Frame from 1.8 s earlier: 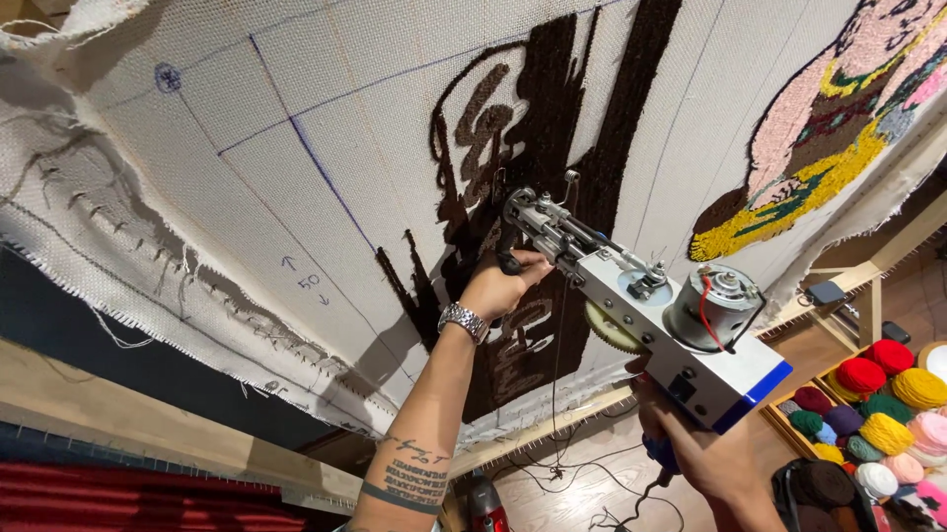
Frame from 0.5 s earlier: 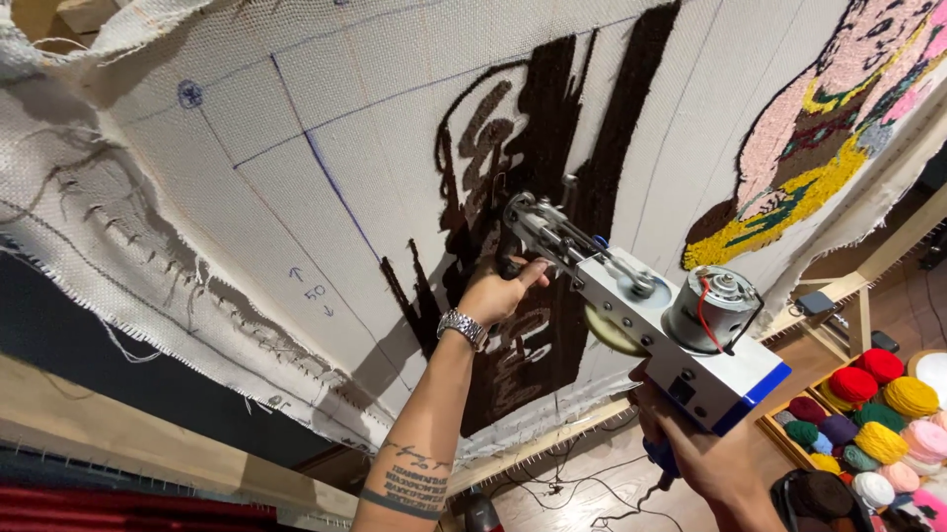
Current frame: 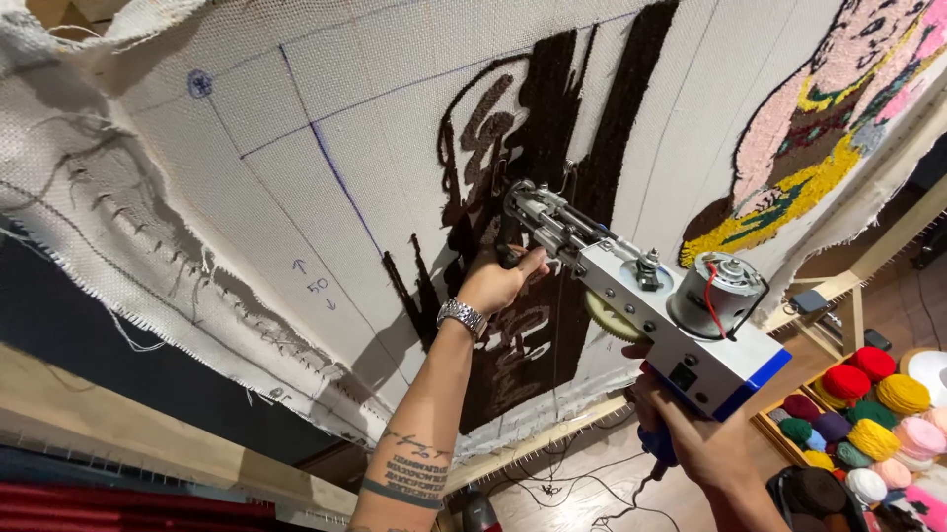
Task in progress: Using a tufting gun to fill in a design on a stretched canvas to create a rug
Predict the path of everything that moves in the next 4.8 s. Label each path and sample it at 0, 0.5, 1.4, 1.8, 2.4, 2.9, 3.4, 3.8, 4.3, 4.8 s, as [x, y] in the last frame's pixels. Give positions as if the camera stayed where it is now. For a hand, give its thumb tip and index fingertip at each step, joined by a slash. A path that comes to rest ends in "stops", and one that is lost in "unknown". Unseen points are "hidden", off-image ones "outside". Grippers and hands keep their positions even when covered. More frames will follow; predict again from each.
silver and blue tufting gun: [645, 303] [651, 297] [692, 312] [754, 344] [776, 349] [733, 333] [723, 329] [710, 314] [621, 313] [648, 308]
left hand: [544, 250]/[548, 284] [547, 245]/[536, 295] [580, 275]/[578, 259] [633, 309]/[640, 314] [649, 336]/[637, 335] [611, 339]/[596, 353] [612, 337]/[594, 343] [612, 331]/[586, 329] [559, 282]/[554, 272] [570, 278]/[554, 267]
right hand: [647, 380]/[637, 352] [656, 382]/[653, 373] [703, 400]/[694, 384] [769, 439]/[770, 412] [794, 441]/[784, 409] [763, 424]/[730, 396] [751, 419]/[719, 388] [731, 405]/[709, 379] [655, 399]/[672, 372] [661, 391]/[647, 375]

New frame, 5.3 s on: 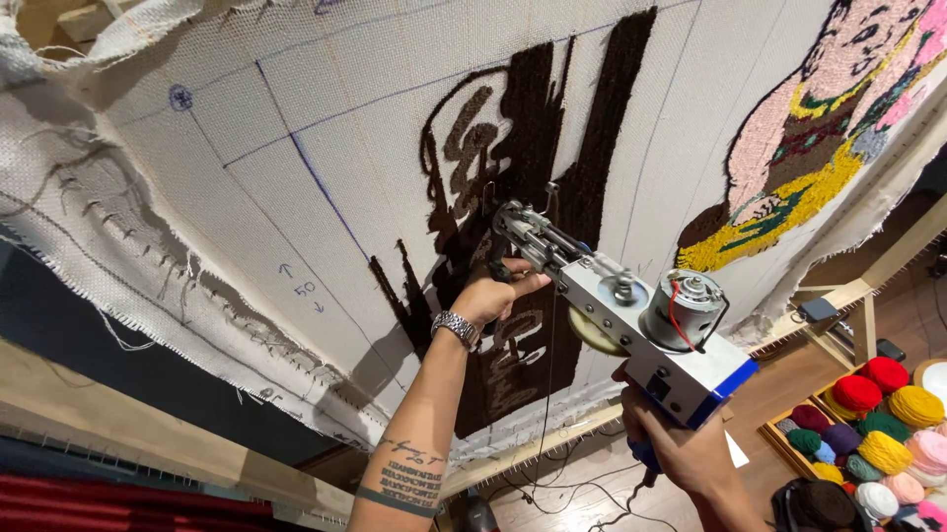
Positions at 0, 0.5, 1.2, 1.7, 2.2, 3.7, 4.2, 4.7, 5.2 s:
silver and blue tufting gun: [621, 316] [624, 306] [623, 305] [625, 300] [630, 293] [636, 285] [729, 328] [819, 358] [596, 351]
left hand: [546, 279]/[532, 271] [542, 270]/[532, 263] [540, 270]/[534, 257] [539, 266]/[532, 262] [542, 265]/[539, 258] [550, 249]/[546, 245] [599, 313]/[601, 292] [659, 334]/[667, 335] [479, 363]/[506, 371]
right hand: [630, 394]/[618, 374] [632, 391]/[619, 369] [628, 386]/[613, 371] [625, 385]/[612, 373] [632, 380]/[633, 376] [644, 359]/[633, 353] [753, 423]/[752, 408] [839, 457]/[808, 436] [763, 343]/[679, 322]

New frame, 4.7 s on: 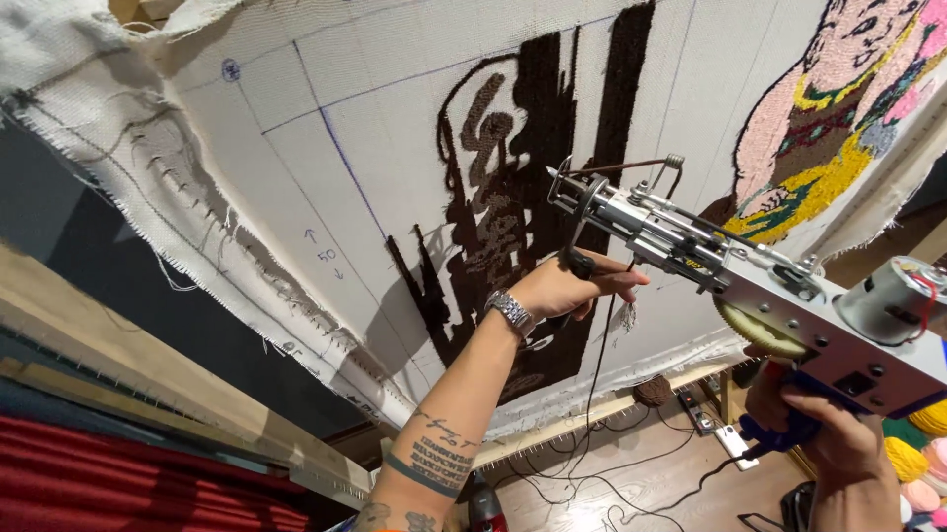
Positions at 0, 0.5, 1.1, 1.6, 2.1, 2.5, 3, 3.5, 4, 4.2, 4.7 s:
silver and blue tufting gun: [772, 303] [584, 309] [536, 370] [549, 343] [558, 348] [545, 349] [556, 336] [549, 339] [547, 344] [538, 348] [534, 349]
left hand: [632, 281]/[642, 286] [477, 317]/[502, 326] [431, 393]/[427, 393] [461, 371]/[467, 387] [448, 377]/[475, 381] [427, 388]/[465, 382] [453, 370]/[480, 389] [474, 363]/[479, 405] [472, 374]/[484, 415] [465, 386]/[476, 418] [456, 382]/[470, 422]
right hand: [789, 392]/[765, 378] [731, 297]/[660, 283] [527, 163]/[518, 139] [542, 171]/[537, 138] [533, 197]/[530, 154] [537, 199]/[535, 162] [538, 205]/[536, 163] [589, 243]/[585, 219] [532, 216]/[529, 187] [532, 201]/[535, 188] [530, 189]/[535, 190]

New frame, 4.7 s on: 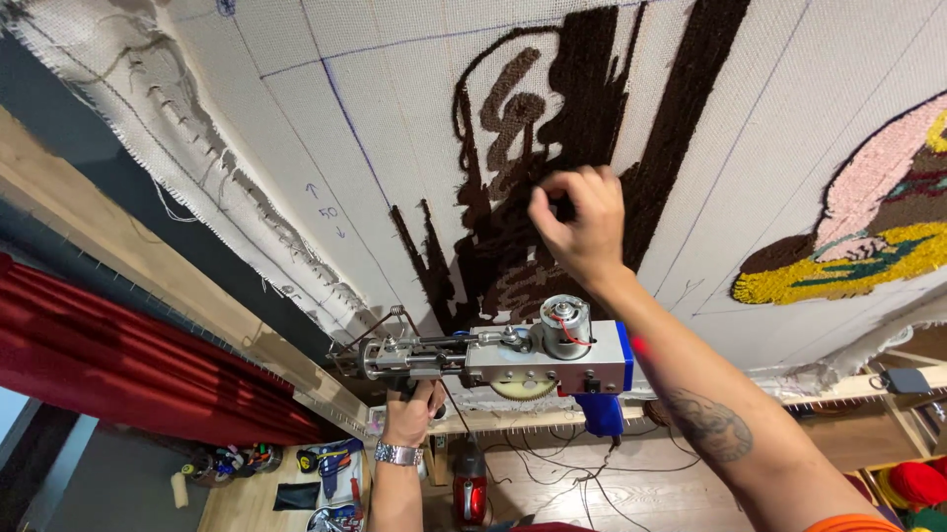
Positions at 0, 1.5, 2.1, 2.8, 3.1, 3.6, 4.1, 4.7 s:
silver and blue tufting gun: [519, 356] [637, 364] [643, 380] [668, 370] [663, 361] [644, 354] [666, 394] [708, 460]
left hand: [429, 369]/[434, 411] [532, 347]/[511, 371] [534, 357]/[532, 360] [561, 333]/[559, 306] [549, 321]/[548, 311] [527, 306]/[536, 328] [545, 347]/[542, 365] [576, 380]/[591, 383]
right hand: [541, 191]/[547, 193] [660, 434]/[667, 437] [677, 465]/[676, 454] [686, 483]/[678, 449] [657, 463]/[665, 458] [657, 442]/[675, 467] [699, 500]/[704, 485] outside

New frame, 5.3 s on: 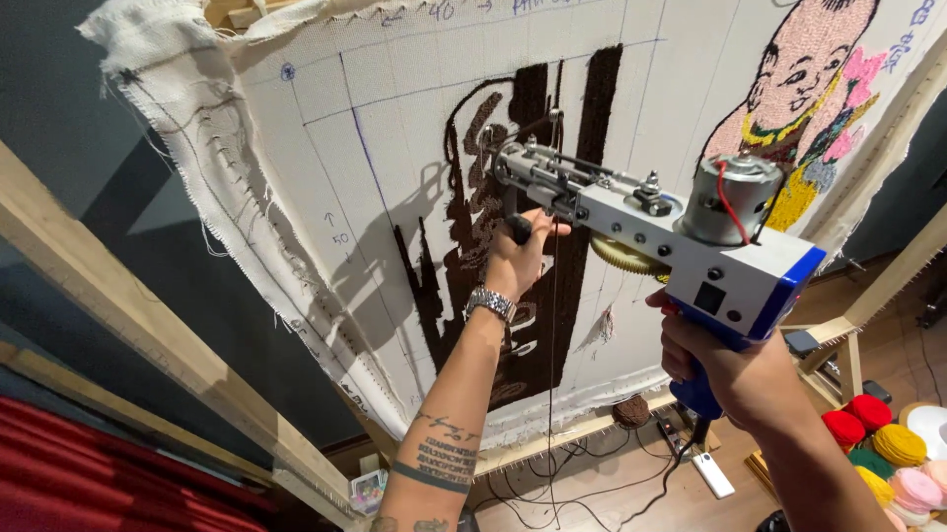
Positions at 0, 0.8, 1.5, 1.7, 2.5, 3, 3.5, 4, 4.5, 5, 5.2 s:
silver and blue tufting gun: [648, 233] [624, 216] [634, 219] [645, 226] [625, 213] [573, 215] [574, 206] [563, 201] [581, 198] [663, 201] [692, 197]
left hand: [543, 215]/[559, 238] [523, 198]/[539, 204] [534, 203]/[553, 220] [545, 210]/[559, 230] [535, 204]/[539, 227] [507, 202]/[514, 197] [509, 195]/[518, 200] [505, 184]/[513, 200] [513, 187]/[525, 198] [561, 216]/[570, 216] [575, 217]/[582, 217]
right hand: [664, 317]/[655, 304] [630, 297]/[623, 286] [641, 308]/[631, 293] [650, 311]/[641, 299] [634, 296]/[627, 283] [582, 271]/[590, 256] [570, 272]/[562, 267] [565, 264]/[555, 262] [586, 268]/[582, 258] [675, 287]/[666, 275] [699, 290]/[682, 270]

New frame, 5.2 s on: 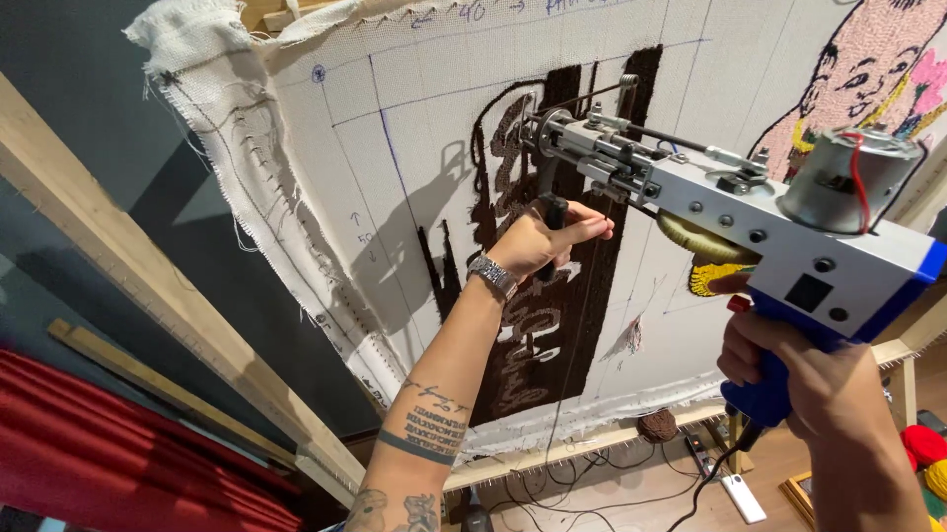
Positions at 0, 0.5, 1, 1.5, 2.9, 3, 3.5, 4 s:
silver and blue tufting gun: [731, 213] [706, 218] [670, 216] [655, 212] [603, 202] [607, 194] [610, 190] [617, 190]
left hand: [601, 228]/[609, 228] [590, 240]/[587, 246] [578, 245]/[582, 242] [576, 238]/[577, 236] [548, 199]/[538, 193] [547, 197]/[542, 191] [551, 189]/[553, 181] [554, 197]/[559, 188]
right hand: [733, 315]/[715, 292] [712, 313]/[699, 299] [681, 308]/[662, 288] [667, 293]/[651, 280] [592, 285]/[588, 272] [596, 281]/[593, 269] [603, 271]/[598, 259] [615, 275]/[608, 265]

